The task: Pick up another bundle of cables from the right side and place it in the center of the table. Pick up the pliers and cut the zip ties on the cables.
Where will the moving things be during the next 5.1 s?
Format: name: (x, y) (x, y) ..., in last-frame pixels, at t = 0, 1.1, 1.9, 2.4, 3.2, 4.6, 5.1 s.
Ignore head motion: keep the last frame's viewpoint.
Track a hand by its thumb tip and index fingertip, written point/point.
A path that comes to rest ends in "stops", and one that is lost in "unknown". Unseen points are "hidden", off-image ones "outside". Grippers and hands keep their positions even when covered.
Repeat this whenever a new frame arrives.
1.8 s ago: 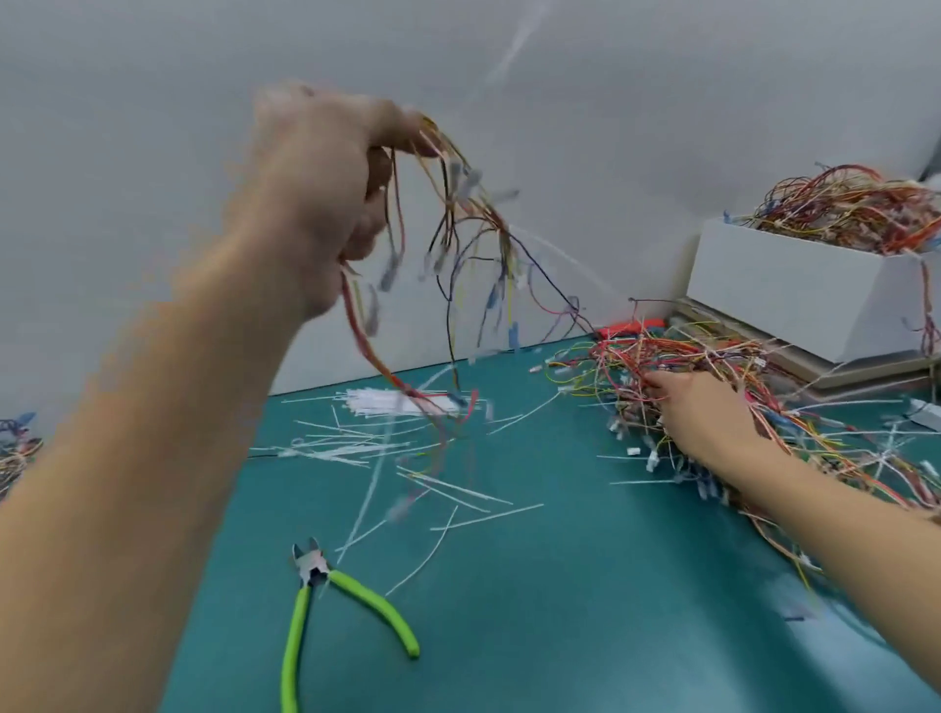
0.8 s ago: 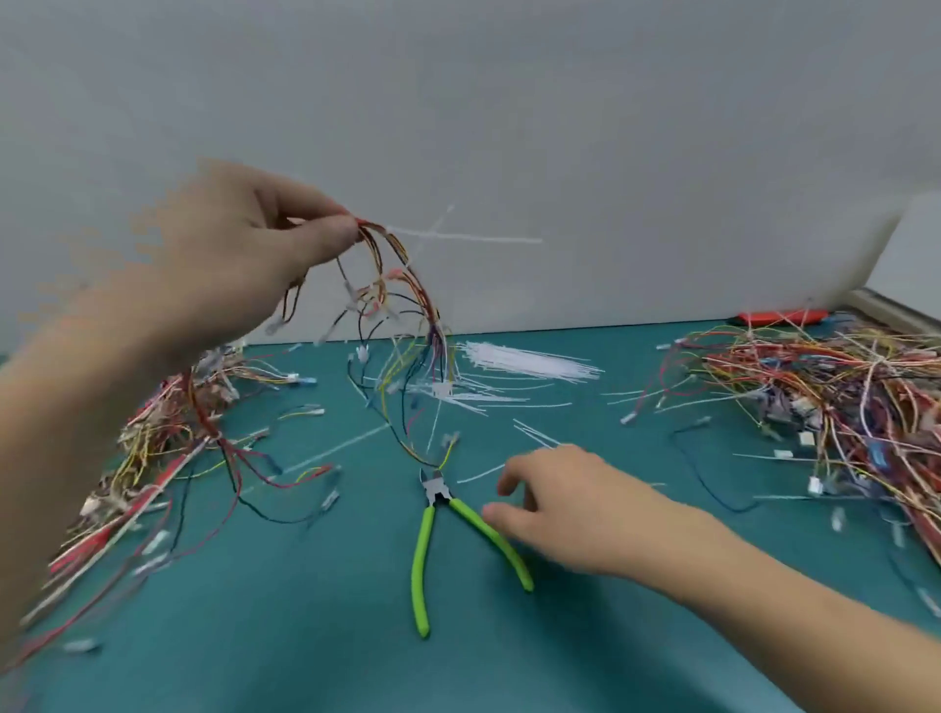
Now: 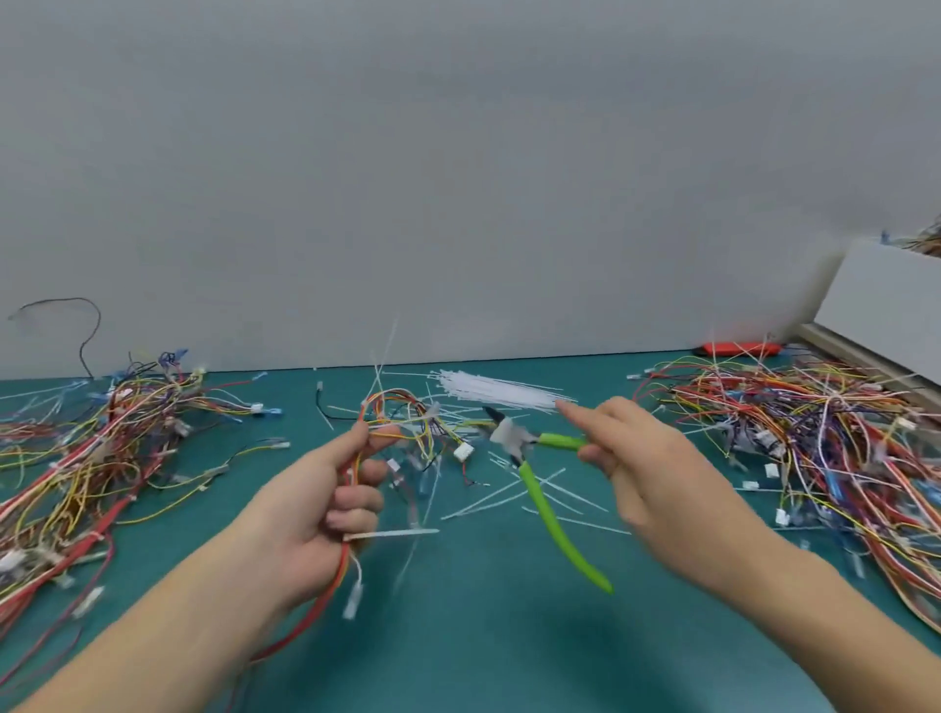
multicolored cable bundle with zip ties: (360, 441) (359, 493) (317, 467) (299, 461) (354, 470) (372, 504) (375, 505)
green-handled cutting pliers: (535, 456) (569, 431) (567, 428) (545, 456) (448, 556) (444, 576) (458, 569)
left hand: (375, 422)/(397, 433) (305, 392)/(336, 455) (321, 439)/(360, 403) (291, 446)/(315, 418) (368, 503)/(381, 458) (410, 540)/(390, 511) (401, 536)/(392, 520)
right hand: (590, 448)/(555, 406) (568, 438)/(511, 442) (568, 451)/(521, 455) (557, 465)/(510, 471) (479, 552)/(445, 598) (466, 582)/(432, 590) (473, 572)/(436, 577)

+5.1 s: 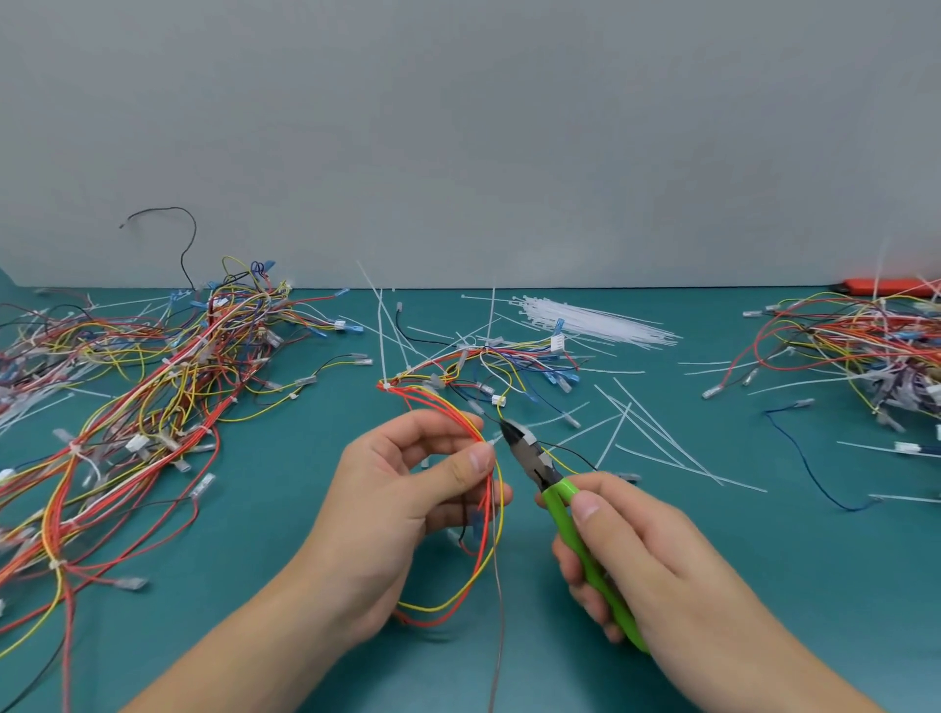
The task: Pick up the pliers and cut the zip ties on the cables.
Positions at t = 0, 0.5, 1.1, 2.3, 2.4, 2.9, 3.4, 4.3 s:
multicolored cable bundle with zip ties: (468, 423) (505, 509) (504, 468) (494, 474) (494, 473) (503, 498) (536, 506) (502, 489)
green-handled cutting pliers: (562, 500) (579, 469) (572, 471) (542, 507) (542, 508) (586, 467) (592, 458) (555, 487)
left hand: (497, 458)/(484, 441) (543, 625)/(532, 589) (494, 439)/(486, 412) (480, 435)/(474, 420) (487, 436)/(473, 420) (499, 467)/(495, 445) (544, 585)/(540, 601) (488, 455)/(477, 428)
right hand: (584, 505)/(532, 505) (524, 556)/(533, 494) (532, 568)/(521, 498) (548, 533)/(509, 530) (548, 521)/(506, 527) (568, 476)/(542, 486) (528, 532)/(551, 474) (530, 554)/(513, 501)

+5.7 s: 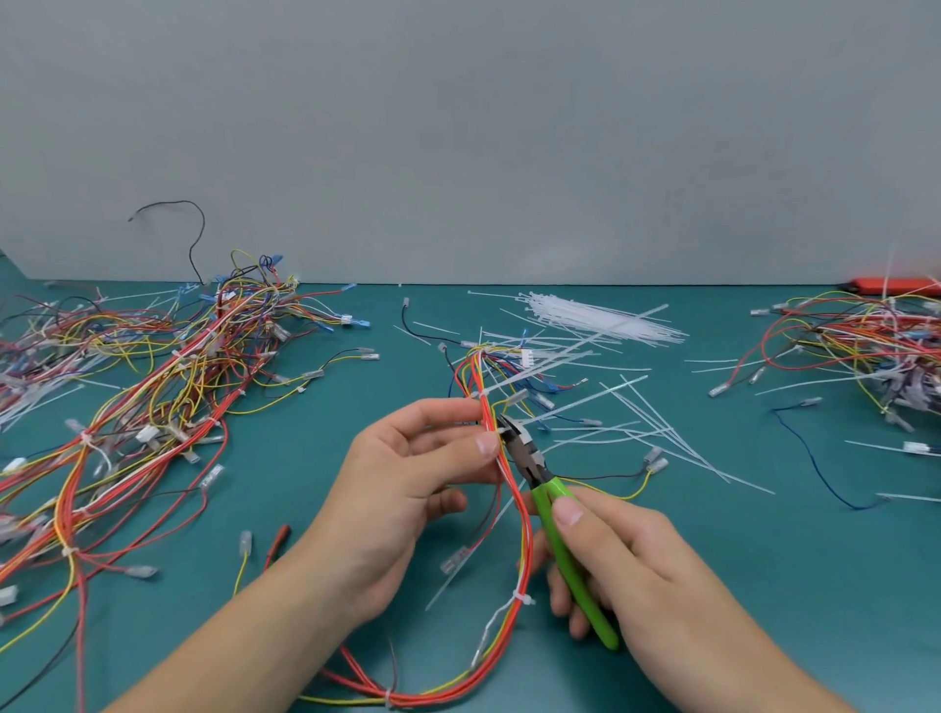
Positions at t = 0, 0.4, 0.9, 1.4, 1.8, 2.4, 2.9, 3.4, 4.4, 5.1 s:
multicolored cable bundle with zip ties: (507, 473) (511, 475) (512, 477) (504, 469) (510, 477) (524, 487) (525, 489) (526, 491) (530, 499) (529, 499)
green-handled cutting pliers: (548, 492) (548, 494) (554, 497) (566, 481) (557, 491) (560, 486) (558, 485) (557, 488) (557, 495) (562, 488)
left hand: (494, 442)/(487, 413) (496, 442)/(486, 415) (500, 448)/(487, 419) (480, 408)/(498, 397) (484, 421)/(483, 424) (501, 434)/(495, 437) (502, 436)/(497, 440) (498, 433)/(493, 435) (502, 441)/(498, 447) (503, 445)/(498, 449)
right hand: (570, 500)/(520, 536) (568, 493)/(535, 554) (566, 501)/(524, 517) (588, 503)/(528, 484) (574, 509)/(523, 488) (576, 498)/(523, 489) (572, 494)/(528, 522) (575, 495)/(524, 529) (573, 492)/(550, 558) (580, 498)/(530, 494)

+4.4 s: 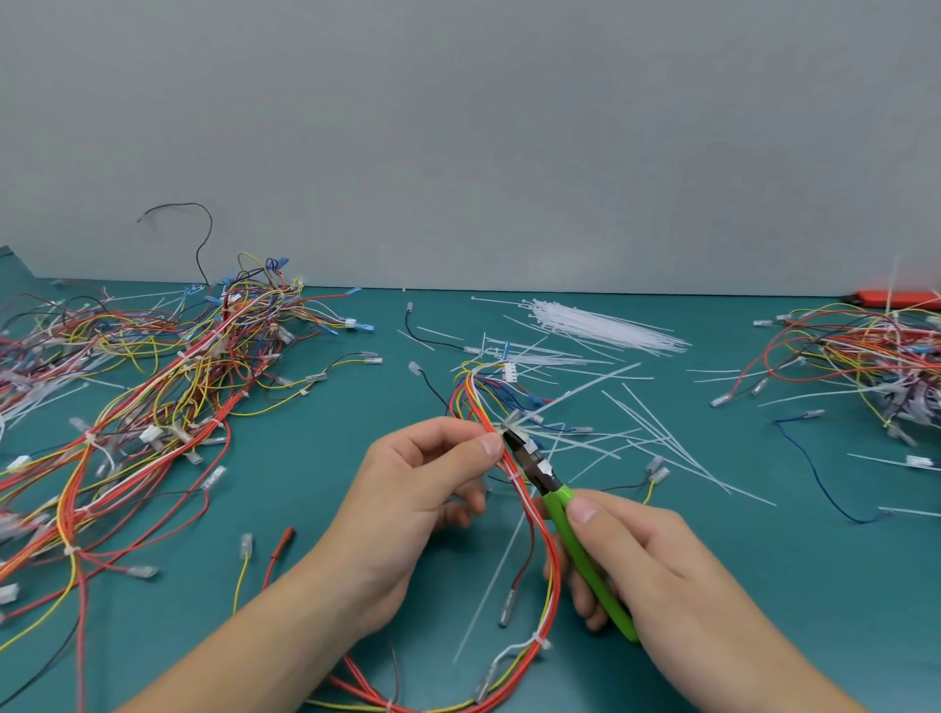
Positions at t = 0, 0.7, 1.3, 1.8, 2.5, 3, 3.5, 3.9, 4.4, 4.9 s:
multicolored cable bundle with zip ties: (532, 507) (531, 507) (554, 530) (515, 536) (486, 557) (468, 564) (500, 572) (496, 582) (494, 551) (457, 523)
green-handled cutting pliers: (559, 503) (564, 497) (631, 431) (674, 410) (655, 414) (712, 392) (705, 396) (694, 403) (694, 397) (602, 462)
left hand: (505, 448)/(500, 454) (506, 452)/(500, 455) (553, 506)/(539, 512) (544, 477)/(526, 498) (560, 480)/(518, 468) (554, 520)/(572, 528) (553, 496)/(526, 542) (517, 520)/(561, 512) (545, 459)/(565, 473) (481, 411)/(501, 426)
right hand: (575, 501)/(551, 566) (582, 507)/(532, 501) (549, 494)/(579, 446) (609, 467)/(619, 424) (590, 457)/(602, 421) (639, 433)/(650, 401) (635, 442)/(641, 408) (631, 454)/(633, 414) (639, 437)/(627, 406) (621, 480)/(573, 464)

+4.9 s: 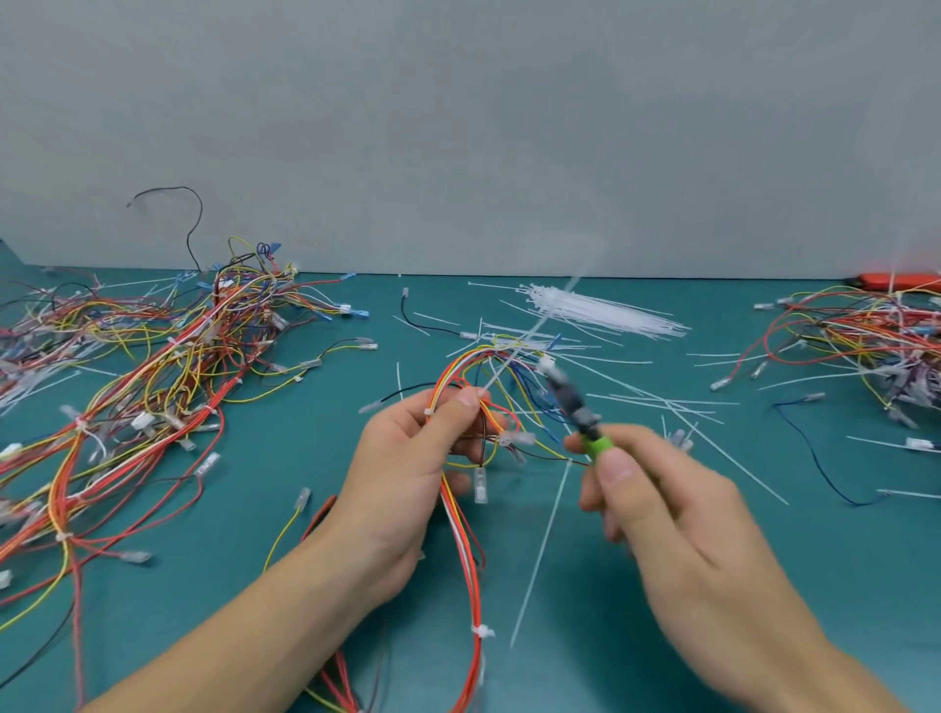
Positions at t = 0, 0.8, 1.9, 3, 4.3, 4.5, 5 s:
multicolored cable bundle with zip ties: (451, 507) (463, 520) (466, 525) (472, 549) (460, 353) (465, 353) (506, 372)
green-handled cutting pliers: (597, 444) (572, 463) (570, 462) (670, 406) (665, 208) (675, 204) (609, 204)
left hand: (476, 394)/(496, 410) (497, 408)/(507, 429) (499, 419)/(510, 439) (532, 461)/(538, 476) (500, 266)/(494, 282) (476, 242)/(492, 257) (526, 254)/(515, 264)
right hand: (616, 461)/(568, 447) (594, 477)/(559, 476) (583, 474)/(601, 512) (633, 422)/(615, 413) (616, 227)/(609, 225) (626, 227)/(618, 221) (564, 239)/(558, 230)

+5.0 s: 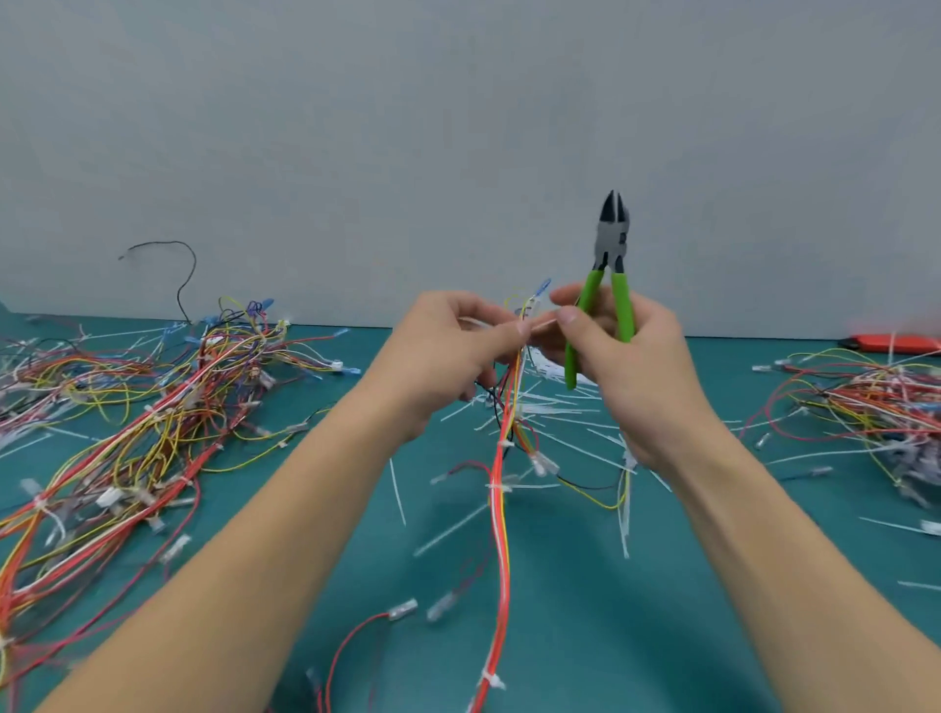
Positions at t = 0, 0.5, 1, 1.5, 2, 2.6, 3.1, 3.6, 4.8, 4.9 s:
multicolored cable bundle with zip ties: (503, 448) (522, 459) (538, 460) (518, 453) (538, 463) (547, 450) (552, 455) (543, 450) (534, 438) (532, 439)
green-handled cutting pliers: (607, 279) (601, 290) (603, 286) (606, 292) (606, 298) (618, 309) (629, 292) (674, 279) (566, 369) (567, 370)
left hand: (523, 326)/(512, 335) (525, 347)/(529, 358) (540, 358)/(548, 372) (542, 355)/(542, 377) (535, 352)/(535, 363) (536, 330)/(530, 336) (532, 339)/(526, 341) (516, 337)/(521, 334) (505, 326)/(510, 316) (504, 325)/(507, 316)
right hand: (562, 312)/(557, 304) (561, 321)/(553, 315) (569, 324)/(558, 318) (566, 332)/(562, 325) (562, 336)/(561, 328) (563, 334)/(562, 324) (580, 317)/(573, 308) (618, 307)/(614, 297) (544, 389)/(547, 406) (548, 382)/(550, 405)

